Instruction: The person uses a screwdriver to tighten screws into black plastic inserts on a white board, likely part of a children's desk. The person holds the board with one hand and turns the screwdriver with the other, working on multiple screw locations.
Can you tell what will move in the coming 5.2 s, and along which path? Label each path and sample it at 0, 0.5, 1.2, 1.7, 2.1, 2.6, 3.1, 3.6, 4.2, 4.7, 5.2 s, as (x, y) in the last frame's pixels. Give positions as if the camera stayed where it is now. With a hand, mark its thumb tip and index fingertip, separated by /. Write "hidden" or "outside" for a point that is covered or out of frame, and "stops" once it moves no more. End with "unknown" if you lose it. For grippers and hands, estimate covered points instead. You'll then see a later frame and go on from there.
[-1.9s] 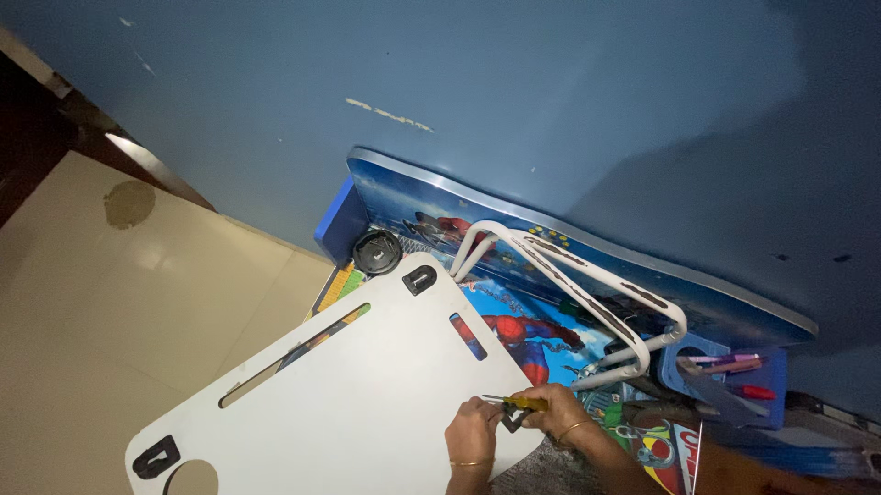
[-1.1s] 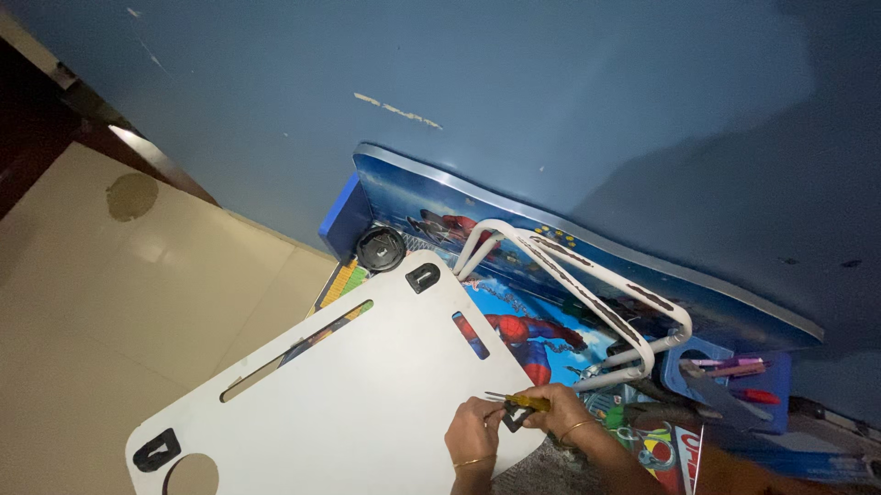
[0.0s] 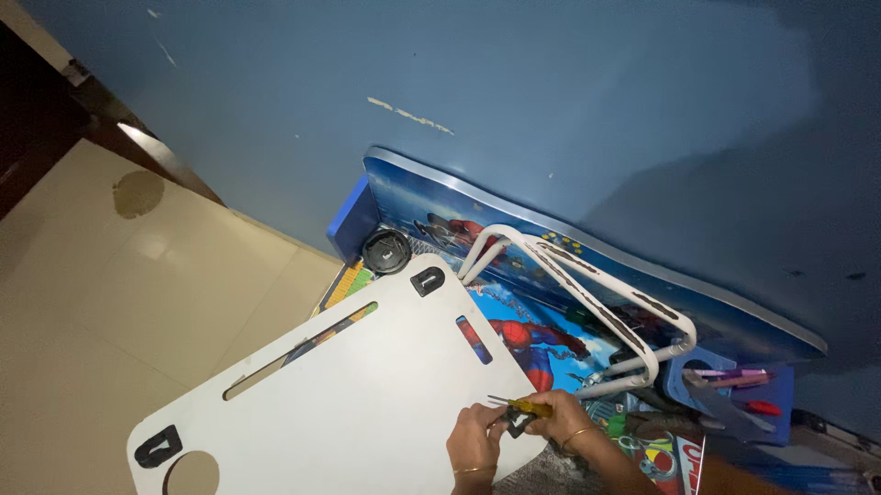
yellow-handled screwdriver: (527, 407) (528, 407) (544, 416) (542, 405) (564, 408) (525, 398) (503, 383) (489, 388) (500, 379) (531, 420) (527, 422)
left hand: (506, 423)/(503, 408) (507, 430)/(503, 411) (511, 450)/(489, 398) (514, 482)/(497, 412) (498, 477)/(503, 426) outside/(509, 433) (505, 478)/(508, 428) (506, 479)/(510, 432) (505, 472)/(511, 430) (504, 490)/(508, 431) (505, 482)/(509, 426)
right hand: (527, 432)/(519, 405) (525, 431)/(519, 406) (552, 422)/(549, 401) (555, 413)/(558, 405) (574, 407)/(557, 426) (514, 409)/(517, 398) (500, 406)/(509, 398) (499, 411)/(507, 403) (494, 407)/(510, 402) (536, 428)/(530, 407) (531, 434)/(527, 412)

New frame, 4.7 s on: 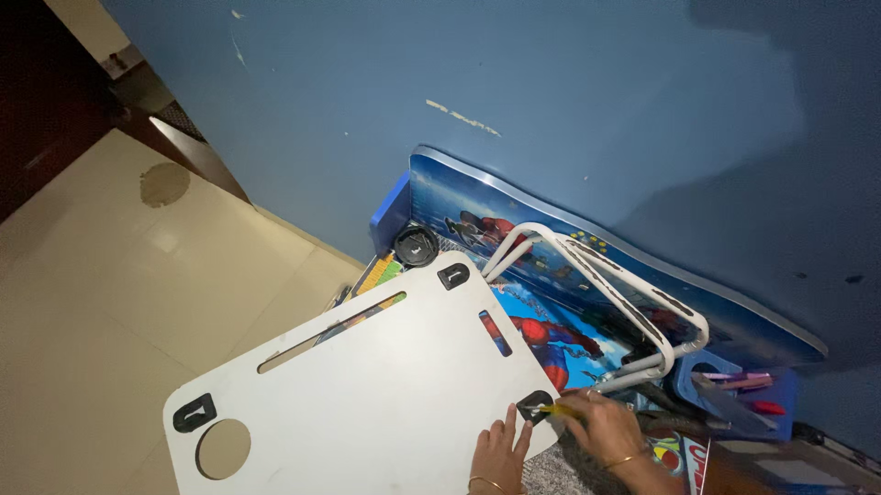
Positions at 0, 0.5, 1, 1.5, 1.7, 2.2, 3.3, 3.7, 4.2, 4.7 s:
left hand: (521, 484)/(526, 427) (523, 476)/(529, 421) (522, 484)/(528, 425) (521, 463)/(530, 422) (520, 486)/(527, 427) (520, 480)/(528, 425) (521, 463)/(529, 425) (520, 472)/(529, 428) (516, 467)/(525, 428) (519, 460)/(531, 430)
right hand: (563, 417)/(557, 398) (558, 422)/(554, 403) (554, 423)/(553, 405) (550, 426)/(559, 392) (554, 420)/(559, 398) (550, 412)/(560, 394) (540, 403)/(561, 416) (556, 412)/(555, 395) (554, 418)/(557, 407) (544, 406)/(557, 412)

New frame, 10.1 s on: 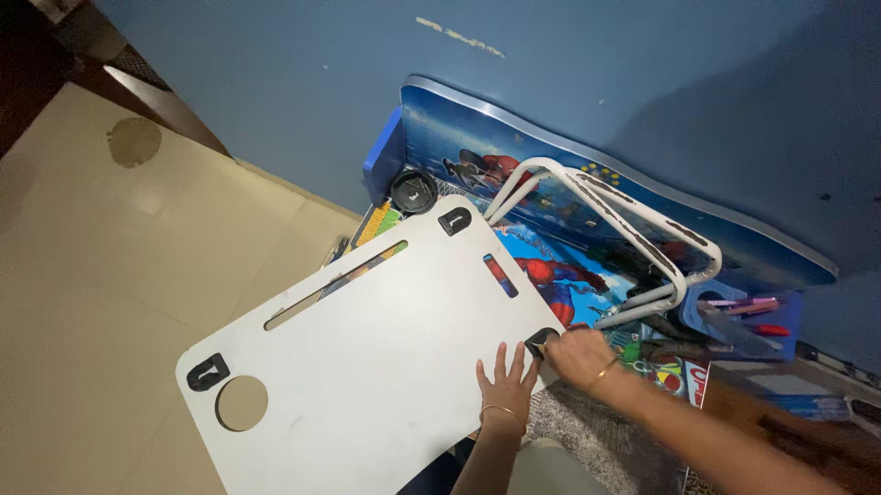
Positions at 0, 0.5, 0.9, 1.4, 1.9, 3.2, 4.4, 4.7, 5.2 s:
right hand: (552, 351)/(561, 351) (568, 346)/(562, 338) (568, 355)/(574, 350) (574, 352)/(570, 341) (554, 351)/(569, 344) (577, 355)/(571, 345) (561, 353)/(567, 351) (567, 359)/(565, 352) (555, 358)/(565, 359)

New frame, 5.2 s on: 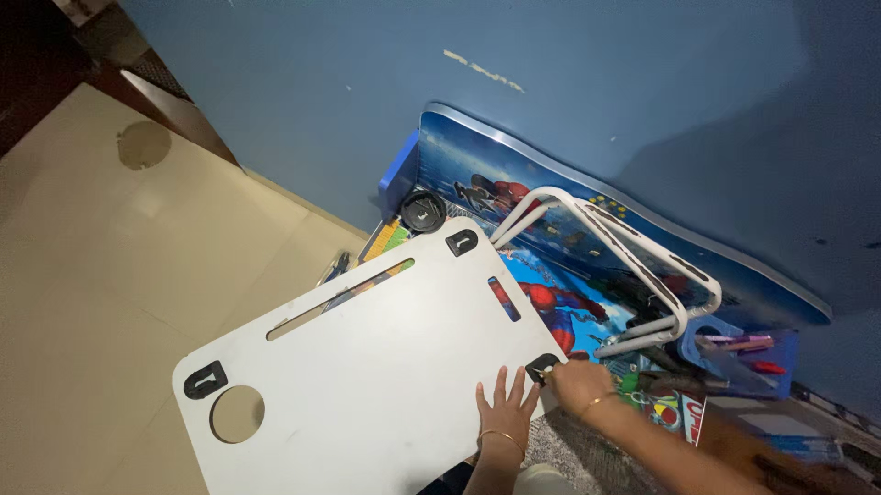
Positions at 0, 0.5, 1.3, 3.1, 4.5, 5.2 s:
yellow-handled screwdriver: (549, 371) (547, 370) (571, 371) hidden (598, 348) (584, 365)
left hand: (519, 417)/(537, 383) (512, 418)/(536, 383) (512, 448)/(527, 394) (429, 328)/(416, 309) (475, 378)/(495, 326) (498, 427)/(506, 391)
right hand: (554, 380)/(563, 382) (547, 377)/(560, 378) (565, 384)/(570, 382) (408, 203)/(409, 205) (573, 347)/(573, 346) (564, 362)/(565, 359)

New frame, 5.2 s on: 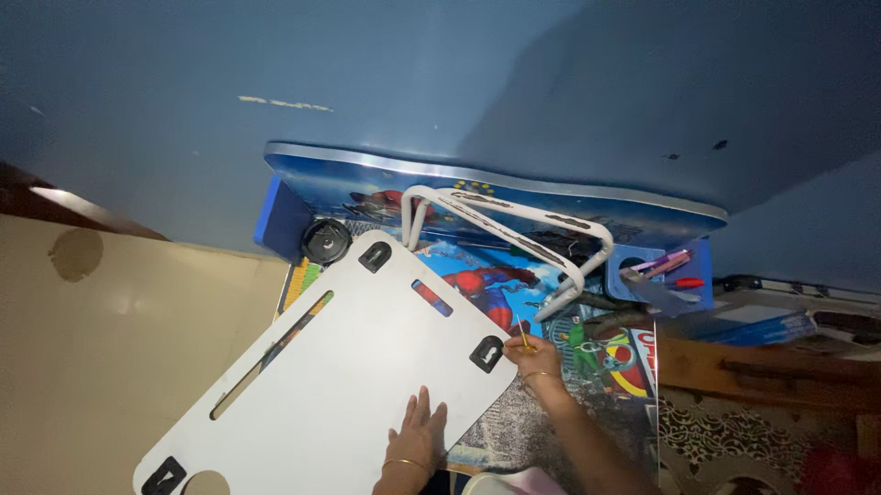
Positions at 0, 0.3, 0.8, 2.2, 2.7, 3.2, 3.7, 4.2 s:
right hand: (505, 349)/(507, 345) (508, 349)/(510, 344) (507, 351)/(508, 350) (505, 353)/(508, 350) (506, 351)/(511, 347) (508, 351)/(521, 361) stops

